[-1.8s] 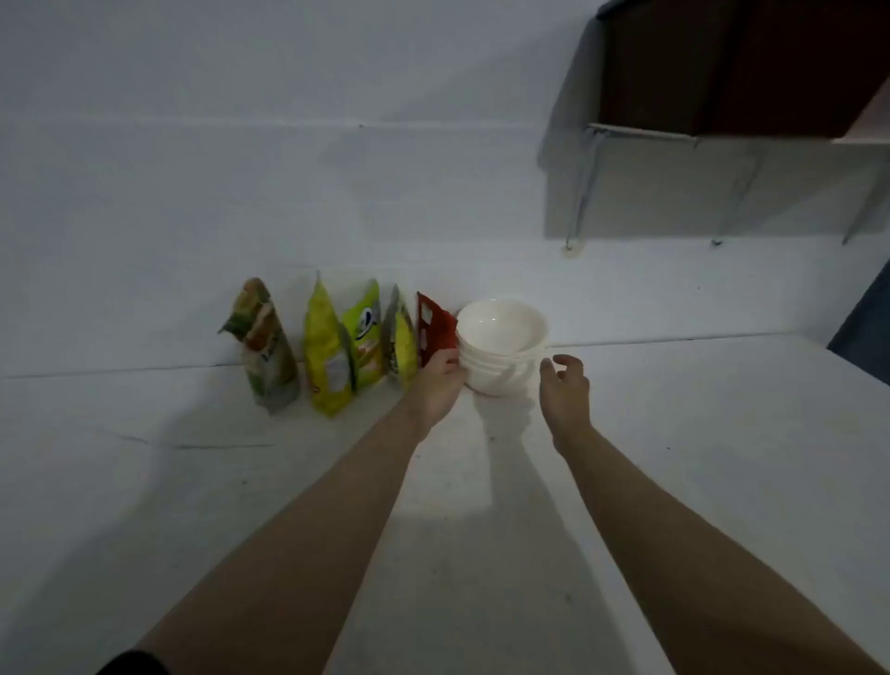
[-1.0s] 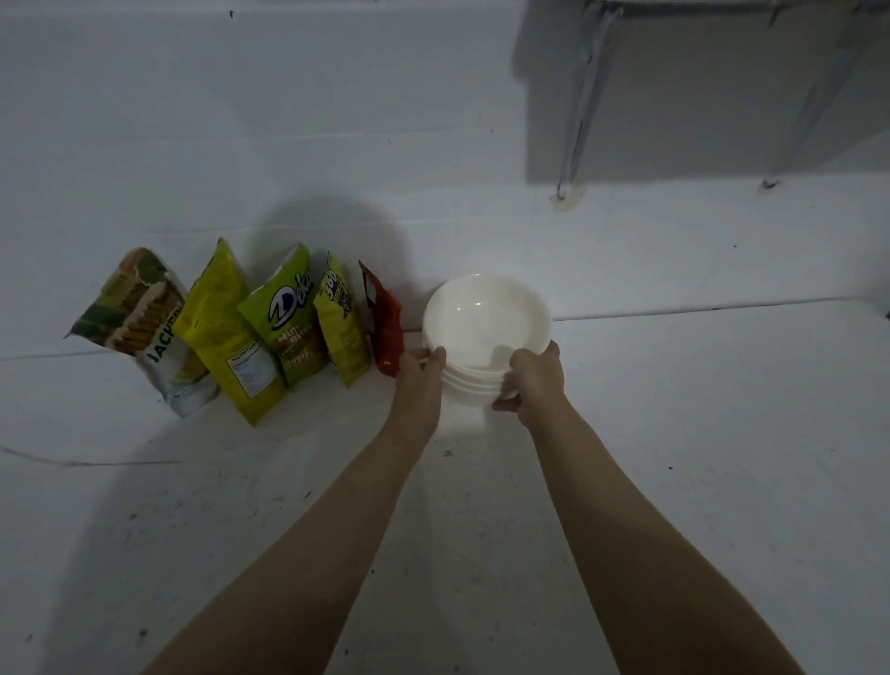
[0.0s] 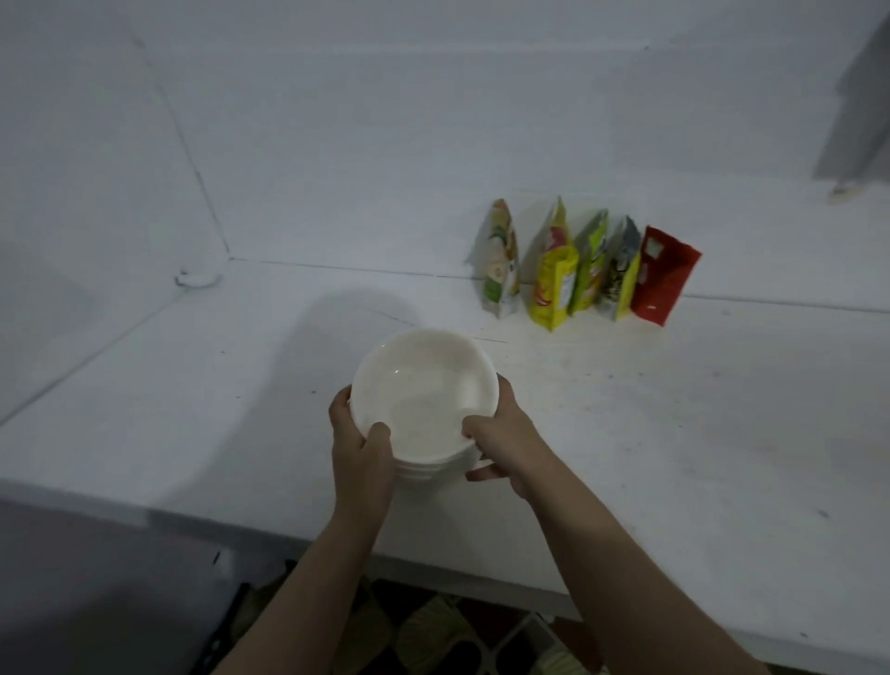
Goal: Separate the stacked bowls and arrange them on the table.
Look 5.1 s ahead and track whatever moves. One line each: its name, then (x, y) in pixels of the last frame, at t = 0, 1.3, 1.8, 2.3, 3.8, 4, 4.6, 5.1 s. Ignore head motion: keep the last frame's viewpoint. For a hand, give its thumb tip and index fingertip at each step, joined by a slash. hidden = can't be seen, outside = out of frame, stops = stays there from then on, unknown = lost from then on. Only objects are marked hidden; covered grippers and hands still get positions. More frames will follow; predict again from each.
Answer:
small white bowl: (424, 395) (511, 318) (728, 373) (869, 396) (859, 386) stops
small white bowl: hidden hidden (631, 360) (694, 388) (698, 365) stops
small white bowl: hidden hidden hidden hidden (624, 380) (640, 377) (515, 238) (492, 336)
small white bowl: hidden hidden hidden hidden hidden hidden (430, 266) (366, 331)
large white bowl: (424, 466) (402, 407) stops
left hand: (384, 424)/(358, 382) (453, 321)/(449, 296) (653, 370)/(630, 362) (690, 382)/(657, 376) (578, 377)/(574, 375) (576, 369)/(575, 363) (391, 251)/(391, 256) (324, 329)/(339, 347)
right hand: (467, 428)/(479, 373) (544, 356)/(597, 296) (817, 365)/(816, 314) outside (758, 385)/(768, 388) (737, 373)/(725, 378) (565, 266)/(580, 221) (514, 368)/(545, 353)

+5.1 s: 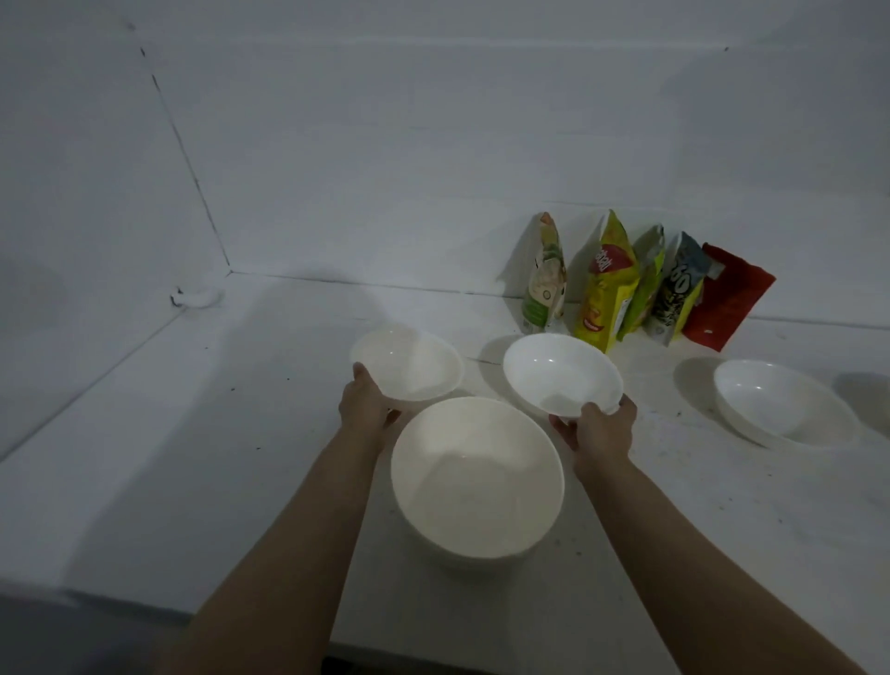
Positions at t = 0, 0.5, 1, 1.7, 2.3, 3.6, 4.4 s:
large white bowl: (477, 477) (477, 477) (498, 470) (628, 521) (626, 513) (779, 449) outside
large white bowl: (478, 545) (478, 545) (486, 555) (605, 520) (583, 497) (710, 449) (751, 492)
large white bowl: (479, 562) (479, 562) (482, 564) (563, 516) (521, 497) (478, 466) (478, 466)
left hand: (359, 364)/(372, 381) (373, 395)/(371, 397) (429, 434)/(447, 424) (625, 434)/(621, 398) (567, 420)/(609, 401) (740, 517)/(722, 396) (691, 464)/(669, 455)
right hand: (584, 411)/(614, 391) (596, 433)/(601, 429) (557, 455)/(555, 439) (604, 413)/(572, 431) (613, 413)/(589, 425) (737, 431)/(699, 429) outside

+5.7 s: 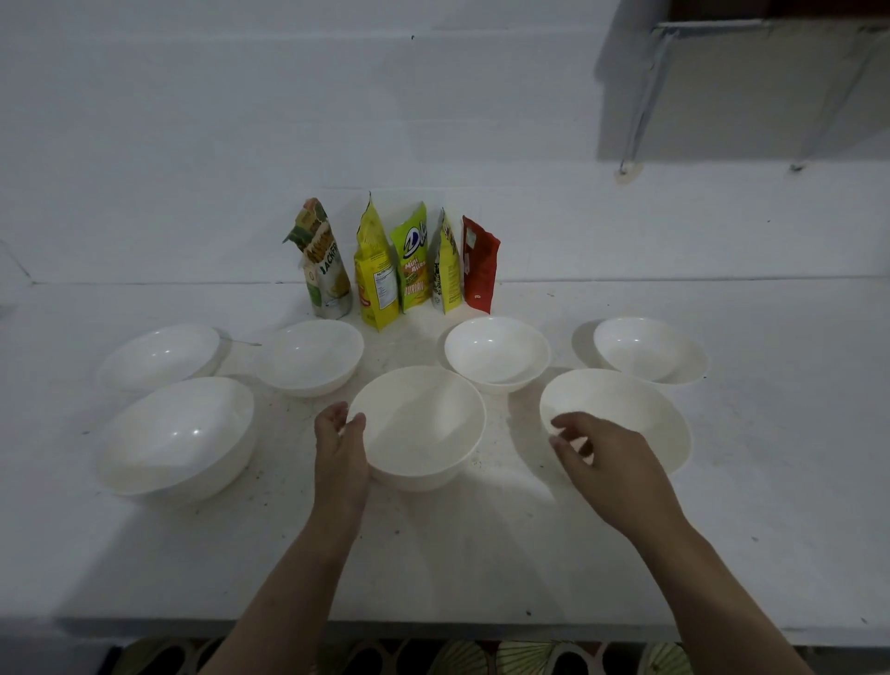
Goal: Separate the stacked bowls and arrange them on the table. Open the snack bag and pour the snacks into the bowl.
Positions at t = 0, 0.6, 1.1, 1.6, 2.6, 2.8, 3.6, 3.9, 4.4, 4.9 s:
beige and green jackfruit snack bag: (321, 259) (321, 259) (333, 285) (335, 271) (162, 305) (46, 360) outside outside (36, 426) (18, 437)
left hand: (355, 415)/(345, 401) (332, 336)/(331, 308) (311, 212)/(313, 202) (296, 228)/(295, 229) outside/(20, 301) outside outside outside outside outside
right hand: (552, 435)/(550, 420) (446, 325)/(438, 302) (366, 229)/(359, 216) (350, 224)/(344, 215) (192, 302)/(163, 283) (128, 352)/(99, 341) outside outside outside outside

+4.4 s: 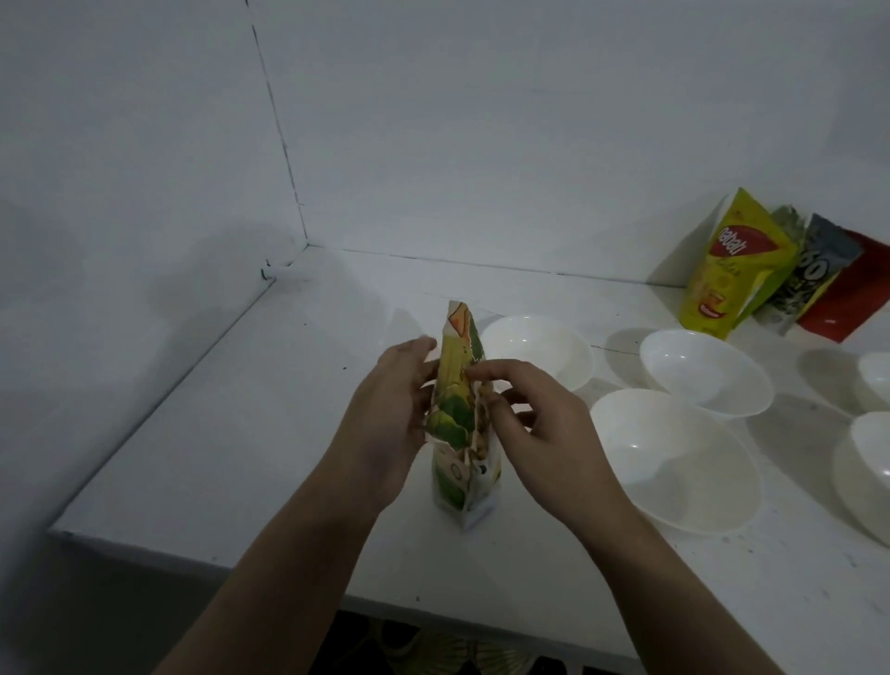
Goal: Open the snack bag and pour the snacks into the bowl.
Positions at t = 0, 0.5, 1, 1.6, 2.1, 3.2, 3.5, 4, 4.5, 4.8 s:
beige and green jackfruit snack bag: (462, 415) (454, 421) (449, 398) (481, 343) (487, 344) (479, 282) (474, 275) (460, 279) (451, 281) (449, 277)
left hand: (433, 345)/(452, 343) (470, 351)/(475, 387) (405, 329)/(395, 370) (410, 371)/(421, 384) (417, 351)/(444, 346) (390, 234)/(413, 245) (386, 224)/(409, 237) (370, 223)/(394, 235) (362, 226)/(388, 237) (360, 226)/(385, 236)
right hand: (496, 390)/(468, 373) (479, 346)/(465, 395) (530, 344)/(521, 376) (566, 299)/(553, 346) (576, 314)/(557, 337) (551, 257)/(547, 265) (549, 256)/(545, 265) (536, 258)/(531, 266) (525, 262)/(522, 271) (524, 258)/(521, 267)

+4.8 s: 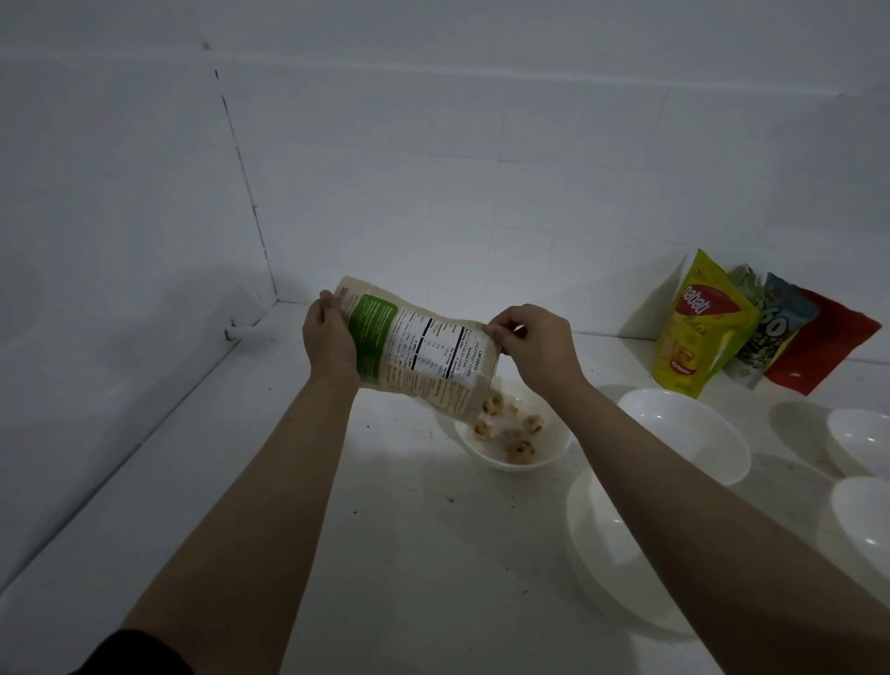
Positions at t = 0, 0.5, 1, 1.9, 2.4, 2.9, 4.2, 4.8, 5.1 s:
beige and green jackfruit snack bag: (417, 348) (414, 341) (416, 336) (414, 339) (411, 341) (409, 344) (617, 356) (648, 360) (656, 361)
left hand: (325, 294)/(352, 303) (319, 289)/(347, 297) (320, 283)/(351, 296) (322, 289)/(350, 297) (320, 293)/(349, 302) (317, 296)/(345, 304) (526, 299)/(550, 317) (570, 292)/(580, 320) (589, 288)/(597, 323)
right hand: (495, 327)/(492, 335) (499, 324)/(488, 326) (506, 322)/(493, 325) (505, 319)/(492, 324) (504, 317)/(491, 320) (502, 318)/(490, 321) (712, 333)/(701, 340) (726, 362)/(720, 372) (731, 365)/(725, 377)

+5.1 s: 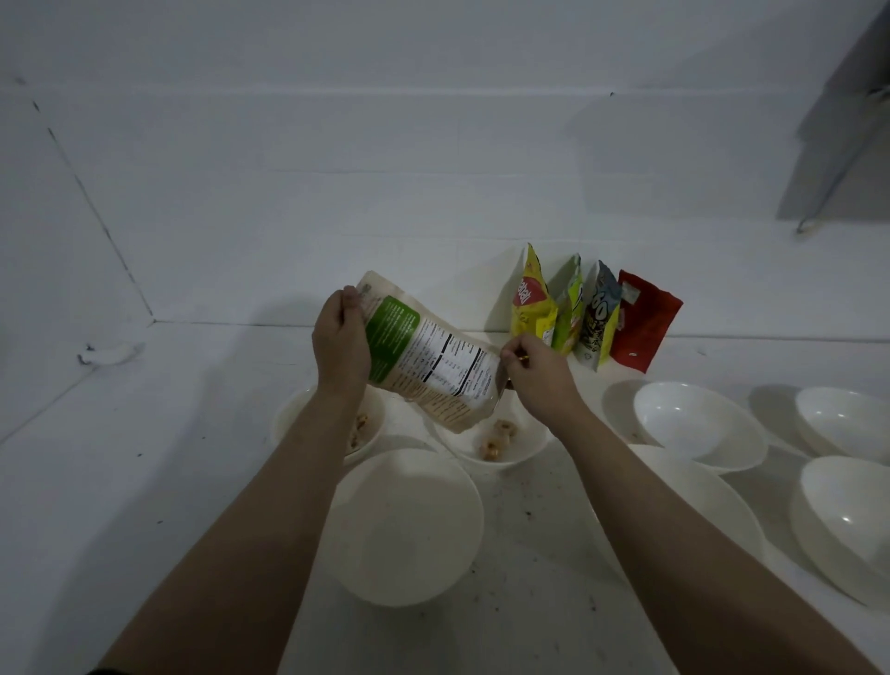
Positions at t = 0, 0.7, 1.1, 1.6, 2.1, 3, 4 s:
beige and green jackfruit snack bag: (428, 352) (433, 337) (436, 332) (467, 313) (497, 322) (490, 323) (483, 331)
left hand: (348, 289)/(362, 321) (356, 276)/(362, 312) (365, 277)/(372, 296) (439, 301)/(439, 288) (479, 302)/(472, 280) (435, 244)/(455, 253) (447, 297)/(456, 295)
right hand: (508, 351)/(502, 362) (515, 343)/(510, 352) (511, 334)/(500, 338) (543, 344)/(536, 331) (545, 280)/(539, 263) (546, 253)/(531, 269) (534, 257)/(522, 273)

